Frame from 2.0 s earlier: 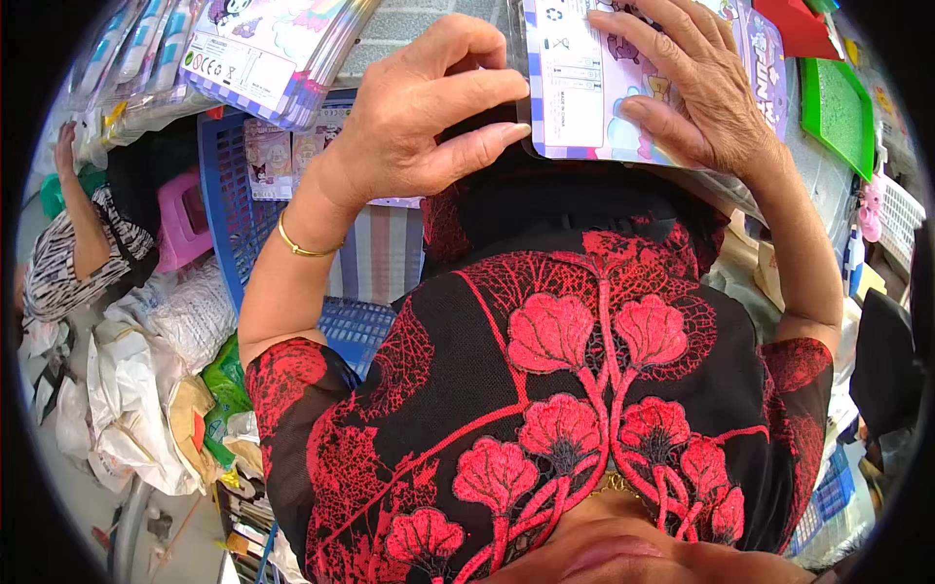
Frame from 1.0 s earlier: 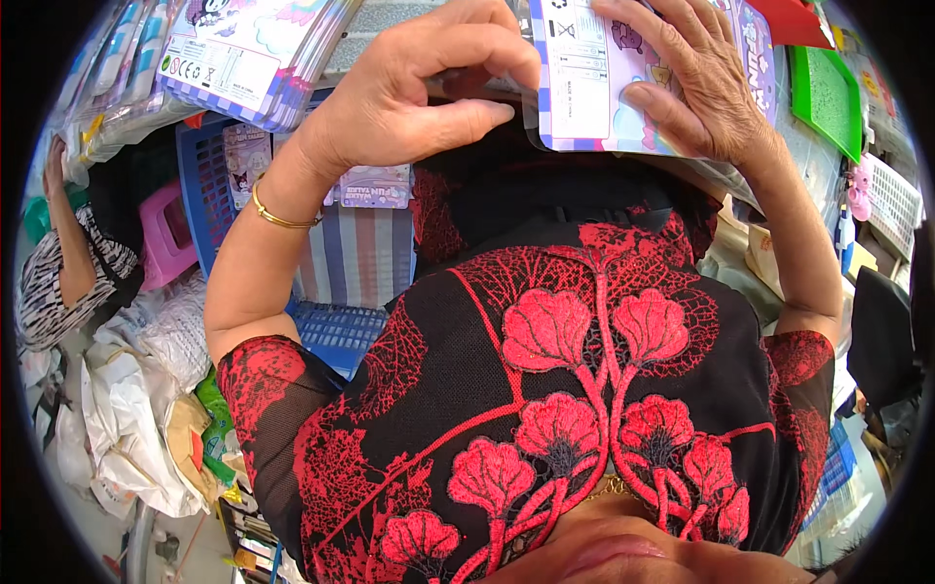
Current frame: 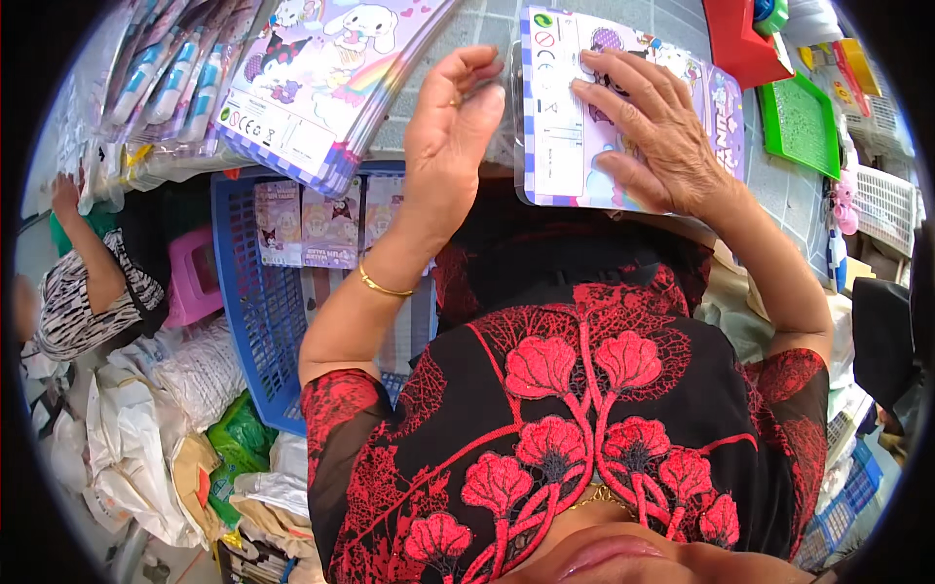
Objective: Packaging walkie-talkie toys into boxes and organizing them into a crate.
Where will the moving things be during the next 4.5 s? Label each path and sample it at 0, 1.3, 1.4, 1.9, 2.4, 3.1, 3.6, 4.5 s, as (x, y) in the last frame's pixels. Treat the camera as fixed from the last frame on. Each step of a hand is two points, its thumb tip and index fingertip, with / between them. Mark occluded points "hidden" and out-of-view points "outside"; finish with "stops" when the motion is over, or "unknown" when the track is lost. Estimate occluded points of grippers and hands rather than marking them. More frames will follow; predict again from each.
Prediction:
purple walkie-talkie blister pack: (628, 117) (623, 119) (625, 119) (623, 120) (612, 117) (615, 122) (597, 109) (578, 91)
left hand: (493, 92)/(490, 49) (492, 54)/(455, 13) (488, 48)/(454, 13) (540, 70)/(467, 14) (531, 72)/(473, 13) (544, 63)/(488, 0) (504, 60)/(452, 11) (481, 75)/(427, 26)
right hand: (605, 155)/(584, 85) (714, 105)/(719, 75) (741, 125)/(751, 106) (728, 118)/(729, 148) (732, 121)/(725, 137) (714, 125)/(702, 117) (696, 120)/(727, 77) (656, 140)/(659, 108)

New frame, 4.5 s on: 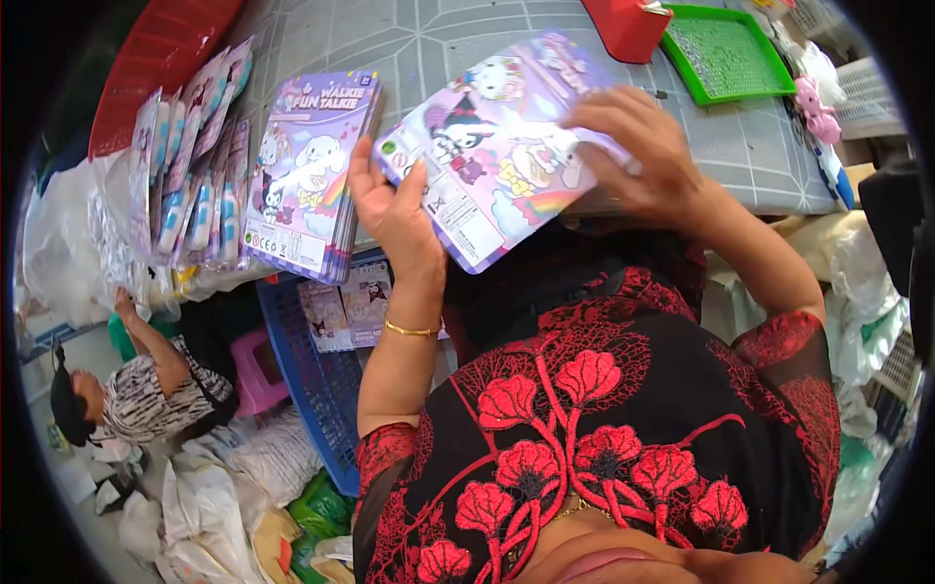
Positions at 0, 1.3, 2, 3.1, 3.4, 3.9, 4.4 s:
purple walkie-talkie blister pack: (497, 146) (525, 110) (515, 99) (513, 104) (516, 125) (519, 128) (523, 129)
left hand: (423, 162)/(372, 135) (488, 184)/(426, 134) (522, 189)/(505, 125) (559, 86)/(549, 44) (569, 115)/(559, 67) (576, 92)/(560, 37) (537, 20)/outside
right hand: (576, 159)/(563, 130) (573, 96)/(564, 69) (539, 29)/(536, 45) (545, 8)/(531, 18) (551, 10)/(538, 18) (563, 19)/(544, 19) (558, 14)/(547, 15)

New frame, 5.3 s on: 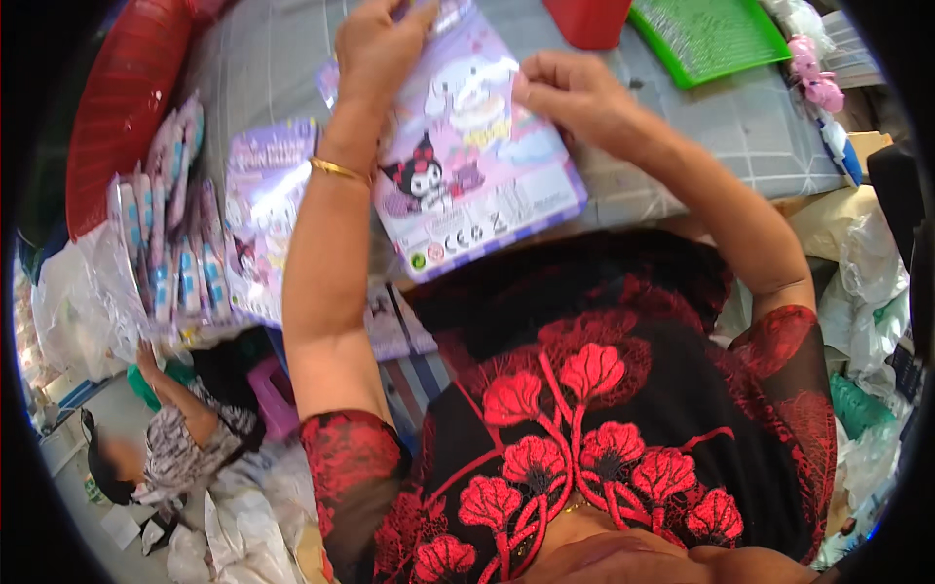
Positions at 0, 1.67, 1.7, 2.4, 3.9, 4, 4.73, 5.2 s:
purple walkie-talkie blister pack: (456, 139) (467, 116) (465, 117) (467, 109) (462, 122) (463, 122) (452, 121) (450, 122)
piece of clear tape: hidden hidden hidden hidden (426, 132) (415, 151) (406, 157) (408, 148)
left hand: (438, 7)/(415, 6) (470, 204)/(388, 160) (470, 203)/(390, 159) (484, 196)/(401, 150) (422, 173)/(405, 150) (421, 171)/(412, 152) (427, 157)/(426, 150) (410, 143)/(421, 149)
right hand: (510, 89)/(517, 100) outside outside outside (441, 120)/(447, 117) (425, 138)/(429, 133) (409, 144)/(419, 141) (414, 138)/(435, 139)

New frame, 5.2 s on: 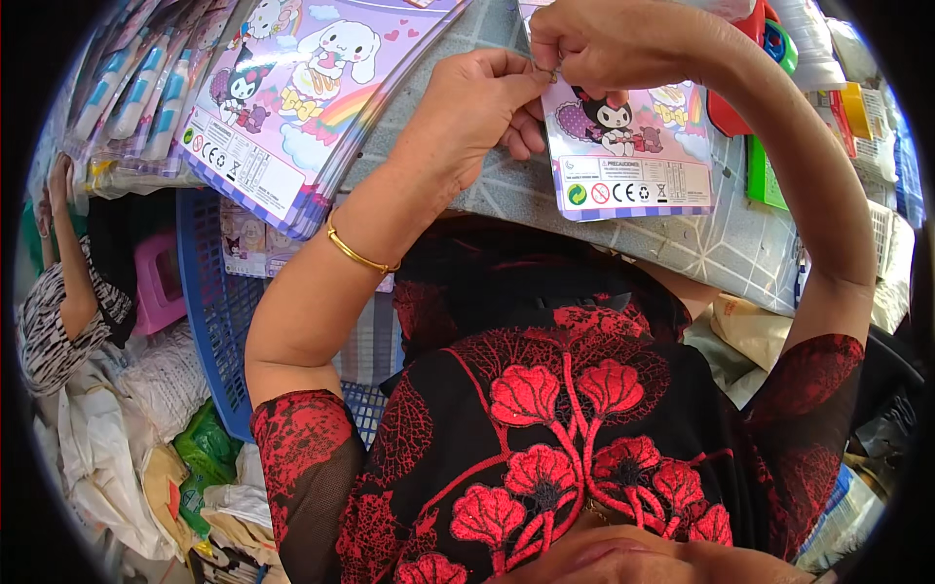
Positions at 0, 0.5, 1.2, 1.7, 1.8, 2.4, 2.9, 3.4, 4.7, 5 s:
purple walkie-talkie blister pack: (619, 91) (618, 90) (617, 94) (614, 105) (616, 110) (618, 126) (571, 99) (557, 115) (625, 160) (634, 166)
piece of clear tape: hidden hidden hidden hidden hidden hidden (759, 79) (754, 94) (639, 94) (585, 143)
left hand: (555, 73)/(549, 85) (548, 72)/(549, 84) (548, 76)/(546, 89) (549, 134)/(546, 144) (563, 162)/(560, 177) (603, 50)/(603, 24) (605, 39)/(604, 20) (568, 36)/(546, 31) (556, 131)/(555, 128) (575, 171)/(573, 162)
right hand: (588, 76)/(589, 91) (579, 73)/(588, 72) (561, 52)/(579, 30) (779, 137)/(777, 131) (781, 116)/(772, 110) (758, 66)/(751, 81) (765, 93)/(752, 102) (752, 101)/(738, 106) (657, 107)/(652, 111) (601, 156)/(600, 147)

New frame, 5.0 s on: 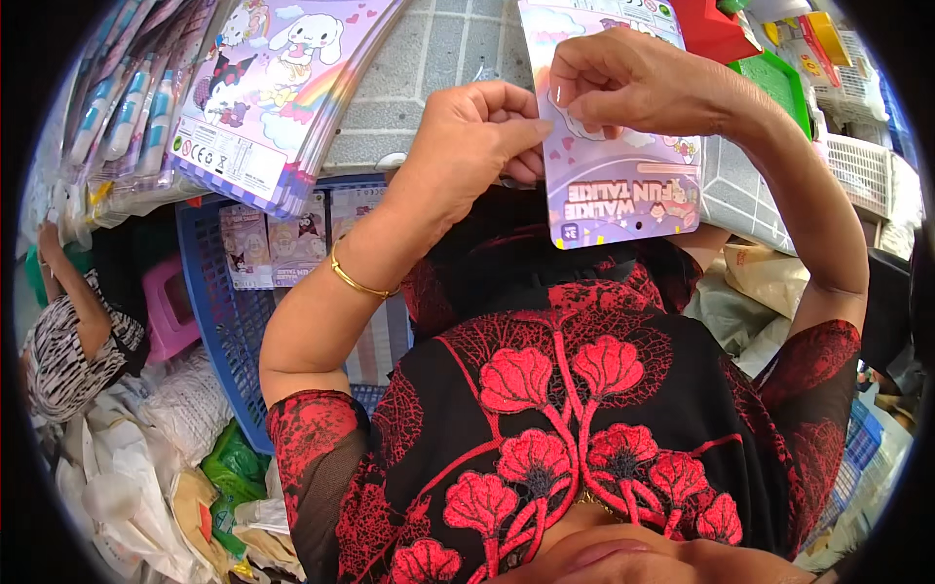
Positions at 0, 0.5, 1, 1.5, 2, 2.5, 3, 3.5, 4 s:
left hand: (552, 128)/(550, 121) (556, 111)/(552, 109) (554, 96)/(549, 103) (556, 93)/(549, 104) (547, 91)/(543, 101) (547, 87)/(550, 104) (551, 84)/(553, 99) (551, 83)/(548, 103) (540, 76)/(535, 100)
right hand: (574, 105)/(574, 100) (579, 100)/(576, 105) (579, 96)/(577, 102) (578, 95)/(578, 76) (585, 93)/(605, 102) (562, 81)/(583, 113) (608, 83)/(572, 59) (593, 74)/(556, 33) (610, 108)/(565, 80)

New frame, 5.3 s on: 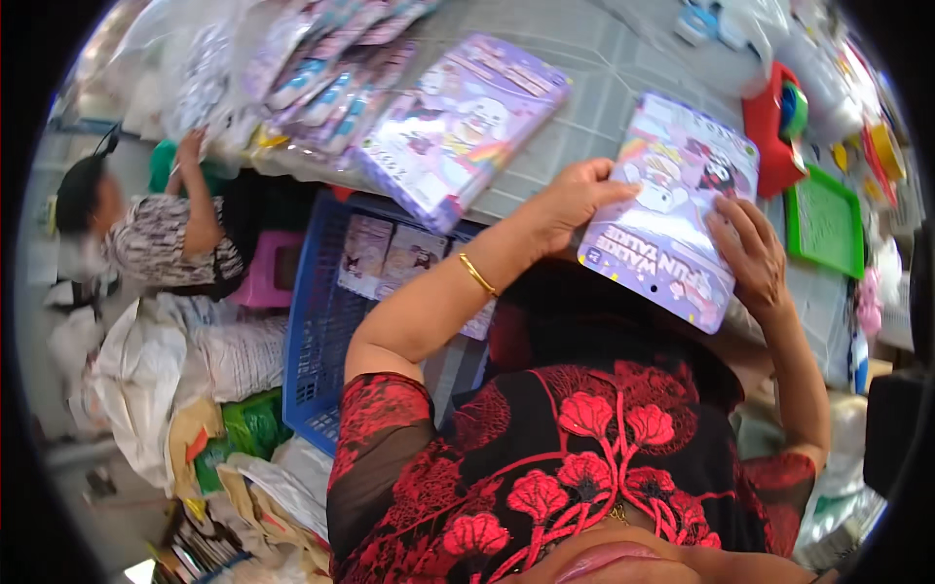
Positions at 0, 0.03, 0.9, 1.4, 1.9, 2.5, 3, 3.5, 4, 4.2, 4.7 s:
purple walkie-talkie blister pack: (672, 207) (668, 207) (292, 16) (285, 21) (259, 14) outside outside (725, 94) (647, 185) (635, 178) (619, 176)
purple walkie-talkie blister pack: (299, 41) (299, 41) (299, 41) (299, 41) (291, 43) (291, 38) outside (641, 200) (620, 250) (622, 248) (610, 209)
left hand: (633, 189)/(636, 184) (632, 186)/(637, 181) (576, 229)/(574, 211) (314, 88)/(332, 76) (305, 22)/(323, 21) (304, 21)/(320, 21) (479, 65)/(461, 71) (648, 253)/(648, 227) (577, 269)/(573, 280) (617, 252)/(615, 260) (623, 213)/(637, 223)
right hand: (725, 251)/(714, 220) (724, 246)/(713, 215) (313, 16)/(305, 7) (333, 14)/(297, 14) outside outside unknown

